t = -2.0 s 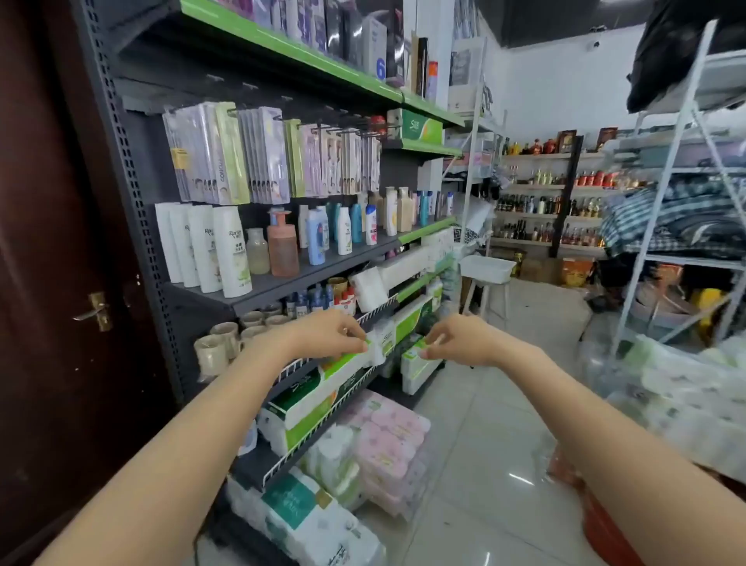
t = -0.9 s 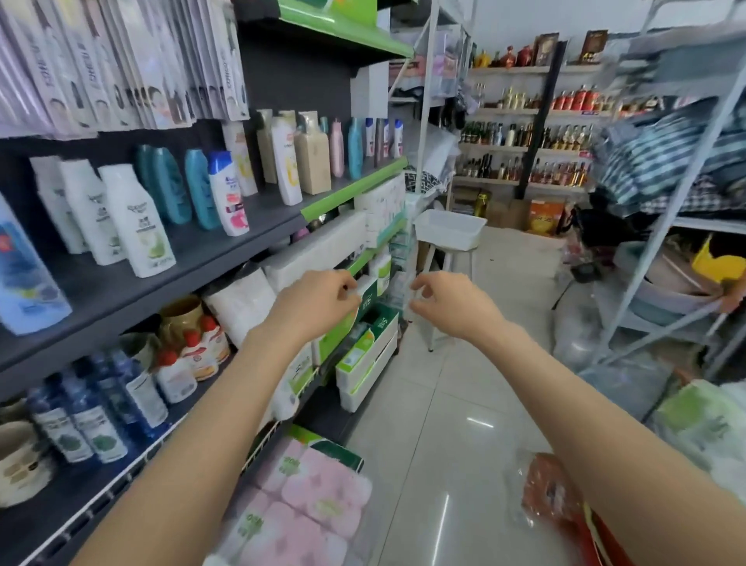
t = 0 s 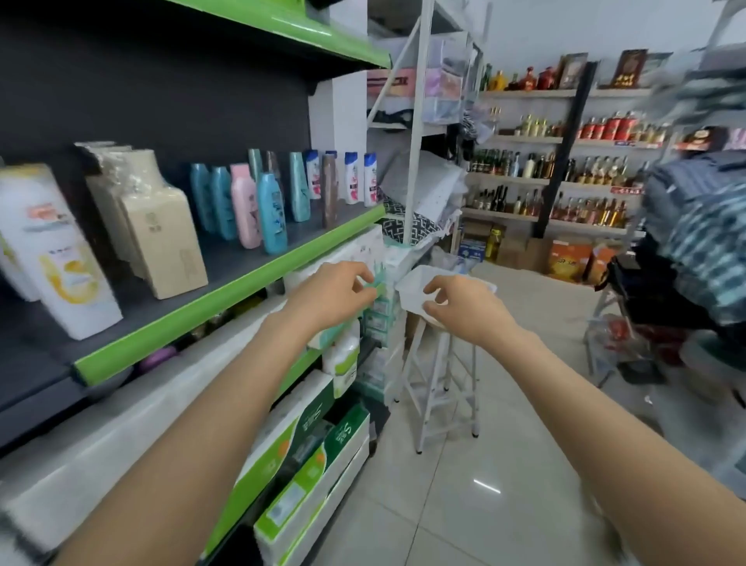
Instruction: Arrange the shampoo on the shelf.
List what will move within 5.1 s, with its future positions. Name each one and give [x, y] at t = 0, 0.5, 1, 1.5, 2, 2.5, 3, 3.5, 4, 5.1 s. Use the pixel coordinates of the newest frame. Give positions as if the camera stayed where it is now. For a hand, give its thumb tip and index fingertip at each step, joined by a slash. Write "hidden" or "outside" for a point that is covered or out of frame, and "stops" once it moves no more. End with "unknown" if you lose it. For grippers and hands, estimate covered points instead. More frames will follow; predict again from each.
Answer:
white shampoo bottle with blue cap: [371, 180] [371, 180] [371, 180] [371, 180] [369, 181] [369, 180] [366, 170] [371, 167] [378, 165] [388, 165]
left hand: [377, 286]/[375, 279] [390, 223]/[388, 222] [407, 198]/[404, 195] [379, 182]/[375, 179] [375, 173]/[366, 165] [374, 174]/[368, 169] [375, 180]/[369, 171] [383, 181]/[369, 158] [375, 186]/[374, 156] [386, 172]/[377, 148]
right hand: [423, 298]/[424, 286] [424, 228]/[425, 226] [428, 200]/[425, 199] [402, 179]/[397, 178] [372, 157]/[368, 148] [370, 157]/[365, 150] [374, 147]/[368, 141] [381, 150]/[373, 153] [390, 152]/[380, 148] [385, 147]/[383, 143]

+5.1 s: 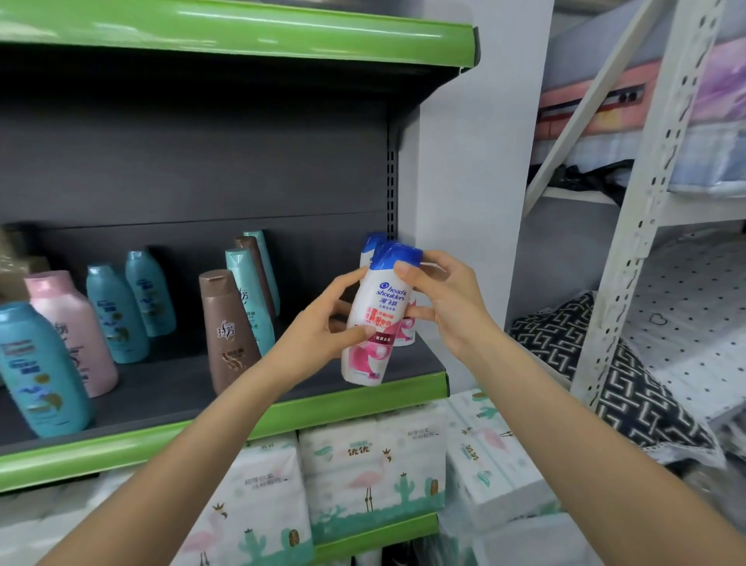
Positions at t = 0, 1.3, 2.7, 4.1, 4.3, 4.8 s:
white shampoo bottle with blue cap: [379, 315] [417, 315] [412, 340] stops
white shampoo bottle with blue cap: [404, 327] [404, 327] [351, 276] [355, 297] stops
left hand: [377, 330]/[372, 266] [398, 304]/[403, 287] [353, 263]/[344, 216] [314, 328]/[307, 273] [318, 332]/[309, 275] [311, 320]/[303, 276]
right hand: [395, 266]/[403, 254] [413, 273]/[413, 250] [397, 269]/[391, 244] [389, 327]/[386, 270] [395, 315]/[393, 264] [391, 325]/[386, 272]

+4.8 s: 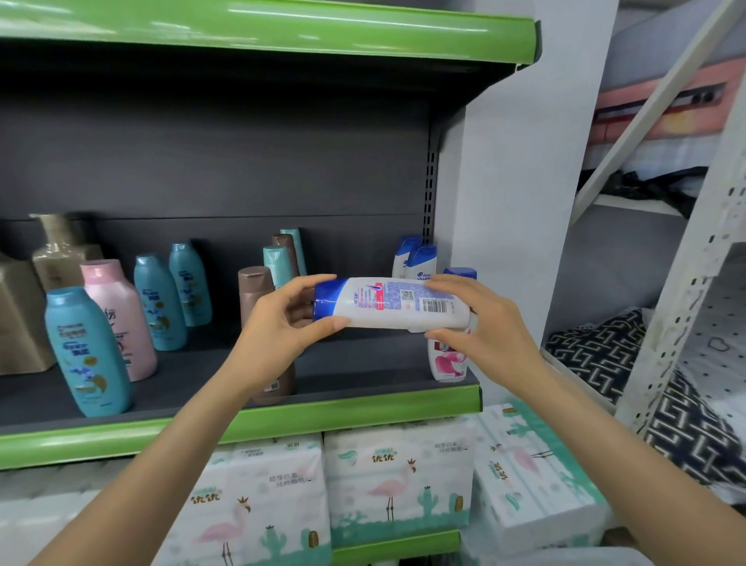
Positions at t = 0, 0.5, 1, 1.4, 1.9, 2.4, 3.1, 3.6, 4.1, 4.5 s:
white shampoo bottle with blue cap: [393, 303] [394, 305] [391, 306] [393, 296] [395, 301] [418, 307] [424, 318] stops
white shampoo bottle with blue cap: [421, 264] [421, 264] [421, 264] [421, 264] [421, 264] [421, 264] [421, 264] [411, 261] [402, 245] [395, 232]
left hand: [346, 323]/[341, 278] [340, 297]/[339, 289] [341, 296]/[336, 263] [352, 280]/[349, 243] [393, 274]/[398, 238] [424, 273]/[427, 253] [408, 241]/[415, 243] [415, 265]/[421, 245] [403, 243]/[397, 227] [388, 234]/[386, 212]
right hand: [426, 333]/[424, 278] [439, 305]/[428, 295] [433, 318]/[427, 286] [435, 320]/[433, 287] [459, 288]/[450, 261] [456, 285]/[449, 267] [449, 272]/[449, 257] [438, 255]/[428, 253] [437, 257]/[428, 254] [416, 243]/[406, 229]

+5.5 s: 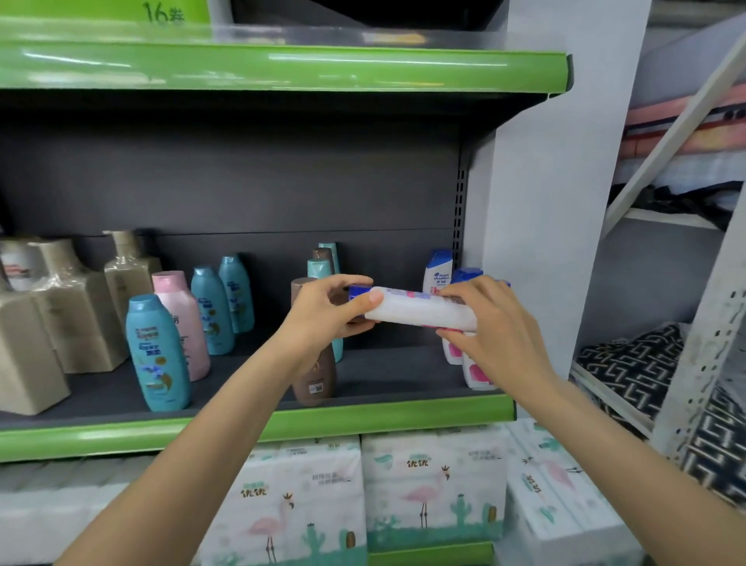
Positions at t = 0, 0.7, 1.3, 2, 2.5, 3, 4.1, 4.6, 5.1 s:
white shampoo bottle with blue cap: [414, 308] [411, 309] [411, 324] [417, 297] [424, 291] [435, 297] [445, 285] stops
white shampoo bottle with blue cap: [437, 273] [437, 273] [437, 273] [437, 273] [437, 273] [437, 273] [437, 273] [436, 272] [431, 253]
left hand: [377, 297]/[374, 284] [368, 337]/[361, 284] [357, 303]/[359, 296] [388, 269]/[375, 248] [421, 260]/[413, 238] [437, 273]/[432, 254] [438, 255]/[443, 247] [439, 264]/[444, 249] [427, 243]/[428, 226]
right hand: [441, 330]/[443, 292] [454, 338]/[459, 281] [459, 321]/[446, 333] [476, 310]/[476, 290] [488, 268]/[481, 255] [477, 272]/[467, 266] [477, 257]/[467, 252] [460, 258]/[453, 254] [463, 263]/[455, 255]

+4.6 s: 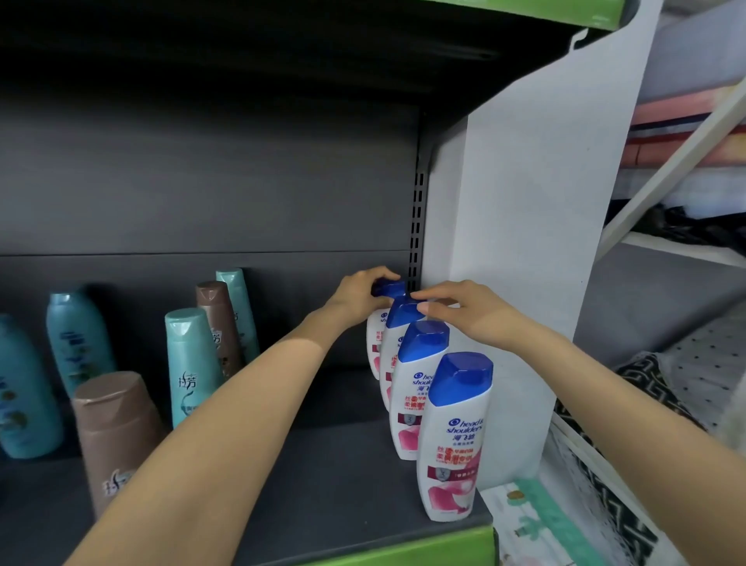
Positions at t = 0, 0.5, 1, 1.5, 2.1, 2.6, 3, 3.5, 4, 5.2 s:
white shampoo bottle with blue cap: [380, 330] [368, 307] [363, 370] outside hidden hidden outside outside [323, 417] [371, 331]
left hand: [389, 300]/[396, 279] [372, 274]/[373, 249] [339, 283]/[344, 229] [156, 448]/[142, 368] outside outside outside [57, 440]/[71, 390] [315, 319]/[310, 280] [361, 320]/[356, 295]
right hand: [418, 301]/[407, 293] [422, 308]/[410, 294] [384, 321]/[376, 280] [278, 515]/[279, 439] outside/[209, 469] outside/[146, 518] outside/[176, 542] [281, 546]/[289, 504] [462, 329]/[448, 323] [418, 309]/[405, 295]

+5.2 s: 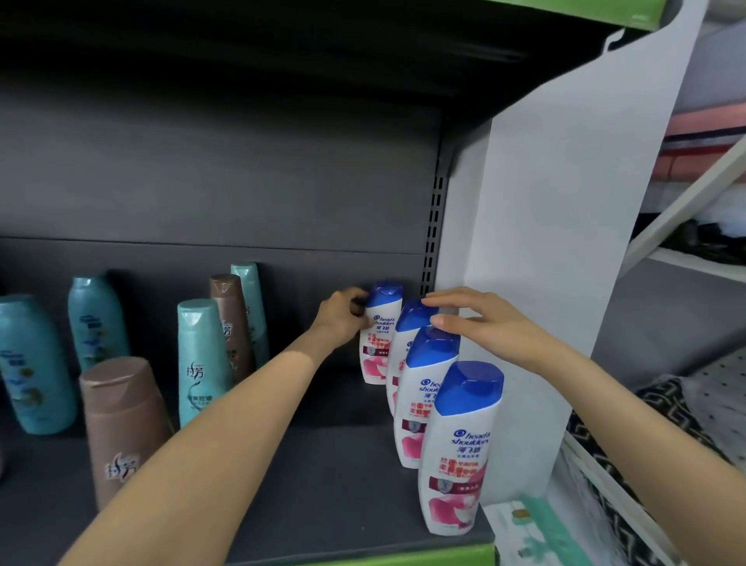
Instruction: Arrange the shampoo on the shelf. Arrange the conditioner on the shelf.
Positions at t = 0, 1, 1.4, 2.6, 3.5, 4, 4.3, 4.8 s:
brown conditioner bottle: [126, 438] [126, 438] [126, 438] [99, 458] [85, 463] [96, 469] [116, 460] [134, 455]
left hand: [371, 322]/[368, 297] [369, 298]/[369, 293] [278, 340]/[284, 314] outside/[37, 471] outside outside/[17, 457] outside/[73, 470] [124, 504]/[138, 399]
right hand: [429, 314]/[416, 299] [424, 294]/[409, 286] [332, 346]/[312, 334] [155, 399]/[187, 358] [173, 456]/[192, 388] [176, 449]/[209, 375] [173, 415]/[191, 359] [109, 369]/[151, 330]

